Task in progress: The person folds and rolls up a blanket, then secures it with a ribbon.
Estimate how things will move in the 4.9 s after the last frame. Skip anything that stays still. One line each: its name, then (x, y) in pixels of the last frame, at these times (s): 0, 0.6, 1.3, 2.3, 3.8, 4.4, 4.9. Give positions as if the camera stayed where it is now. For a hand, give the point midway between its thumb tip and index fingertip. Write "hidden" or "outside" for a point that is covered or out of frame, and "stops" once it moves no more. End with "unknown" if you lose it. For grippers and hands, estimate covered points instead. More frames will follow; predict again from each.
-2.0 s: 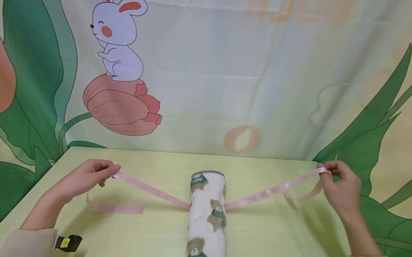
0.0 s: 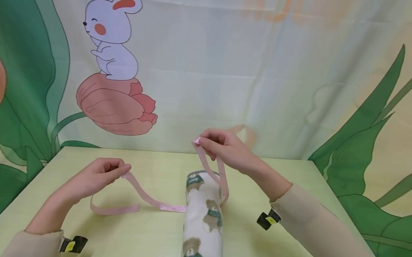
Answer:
pink satin ribbon: (182, 209) (180, 208) (178, 207) (178, 208) (186, 201) (188, 201) (191, 201)
left hand: (130, 168) (137, 171) (140, 173) (139, 178) (144, 189) (149, 184) (177, 176)
right hand: (195, 143) (180, 149) (185, 196) (176, 163) (205, 195) (212, 194) (216, 189)

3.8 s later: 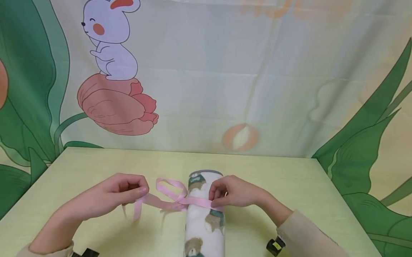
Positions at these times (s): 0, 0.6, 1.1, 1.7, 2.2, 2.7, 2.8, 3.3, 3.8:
pink satin ribbon: (188, 201) (189, 201) (192, 201) (195, 202) (199, 202) stops
left hand: (145, 190) (151, 184) (177, 176) (211, 172) (197, 177) (176, 186) (176, 188) (173, 193) (168, 195)
right hand: (207, 195) (214, 193) (218, 188) (226, 183) (226, 183) (210, 182) (208, 185) (219, 175) (239, 163)

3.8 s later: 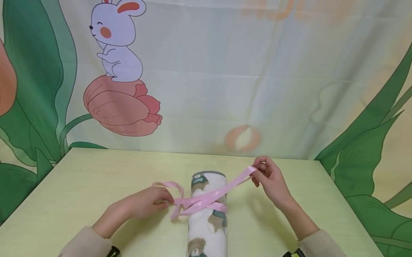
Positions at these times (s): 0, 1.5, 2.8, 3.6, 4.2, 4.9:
left hand: (171, 196) (159, 210) (194, 194) (196, 193) (198, 190) (199, 189)
right hand: (242, 164) (299, 154) (211, 190) (213, 188) (209, 196) (209, 189)

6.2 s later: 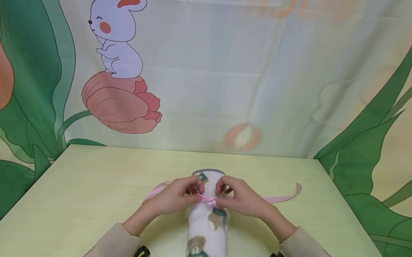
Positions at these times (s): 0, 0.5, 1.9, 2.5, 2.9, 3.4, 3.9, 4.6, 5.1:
left hand: (199, 188) (198, 188) (195, 190) (192, 195) (188, 199) (188, 199) (186, 195) (183, 194) (182, 194)
right hand: (210, 191) (213, 194) (219, 191) (219, 196) (218, 201) (219, 201) (233, 196) (241, 184) (257, 182)

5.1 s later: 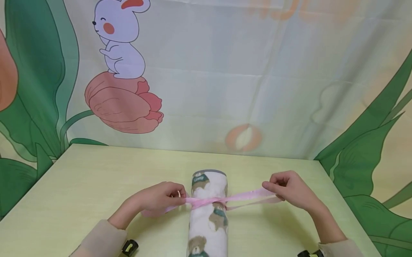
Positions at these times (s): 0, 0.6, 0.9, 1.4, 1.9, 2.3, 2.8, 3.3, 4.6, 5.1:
left hand: (183, 193) (181, 194) (180, 194) (185, 195) (186, 194) (184, 195) (180, 194) (177, 193) (167, 191) (164, 192)
right hand: (258, 182) (263, 170) (264, 174) (229, 195) (218, 201) (222, 201) (226, 199) (230, 198) (240, 198) (244, 199)

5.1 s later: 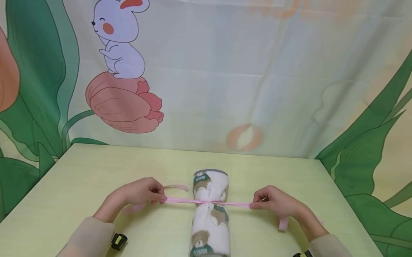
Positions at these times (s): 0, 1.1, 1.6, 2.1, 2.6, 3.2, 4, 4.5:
left hand: (164, 192) (166, 192) (171, 195) (180, 183) (170, 180) (176, 180) (193, 180) (195, 178)
right hand: (245, 199) (243, 195) (239, 186) (241, 185) (243, 192) (252, 200) stops

